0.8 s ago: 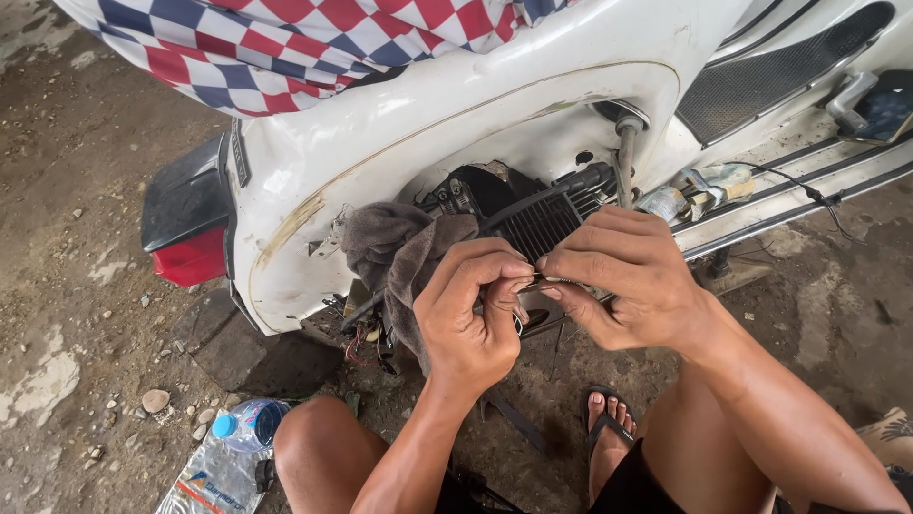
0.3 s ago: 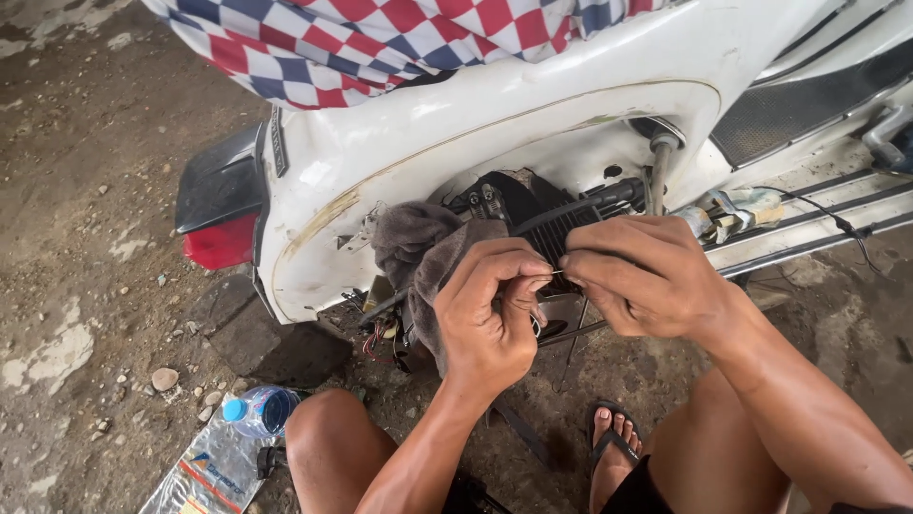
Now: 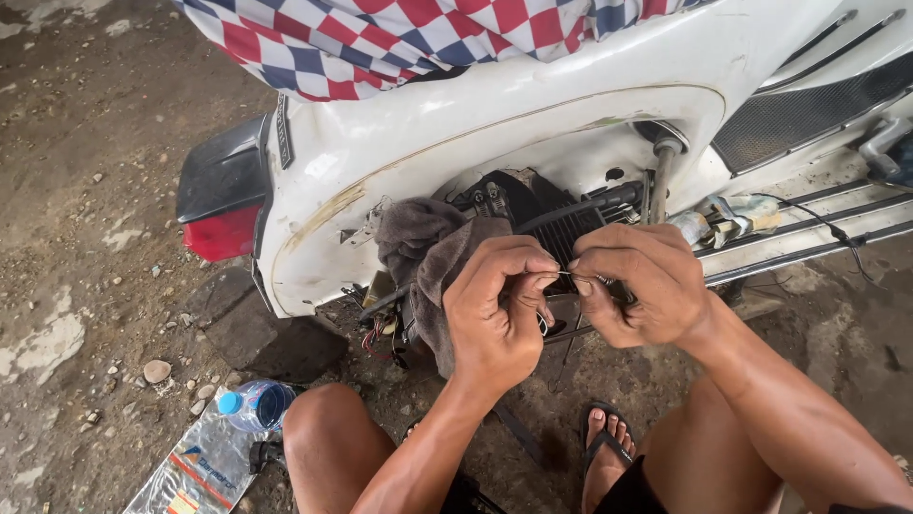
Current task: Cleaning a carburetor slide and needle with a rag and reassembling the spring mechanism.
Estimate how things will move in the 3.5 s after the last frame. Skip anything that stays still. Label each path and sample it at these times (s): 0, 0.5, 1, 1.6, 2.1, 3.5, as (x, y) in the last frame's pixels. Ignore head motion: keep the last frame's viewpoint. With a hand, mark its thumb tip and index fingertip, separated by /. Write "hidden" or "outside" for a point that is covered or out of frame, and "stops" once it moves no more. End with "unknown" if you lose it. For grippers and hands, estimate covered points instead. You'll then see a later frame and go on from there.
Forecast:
metal carburetor slide with needle: (542, 324) (530, 469) (538, 424) (566, 275) (548, 257) (509, 252)
throttle cable end with spring and cap: (585, 278) (625, 287) (641, 288) (668, 266) (654, 271) (539, 248)
left hand: (533, 263)/(550, 270) (494, 368)/(538, 447) (550, 451)/(546, 405) (551, 266)/(589, 230) (540, 269)/(529, 208) (506, 246)/(510, 247)
right hand: (584, 274)/(574, 273) (609, 276)/(606, 275) (622, 272)/(620, 269) (648, 249)/(633, 249) (632, 254)/(617, 257) (531, 257)/(535, 237)

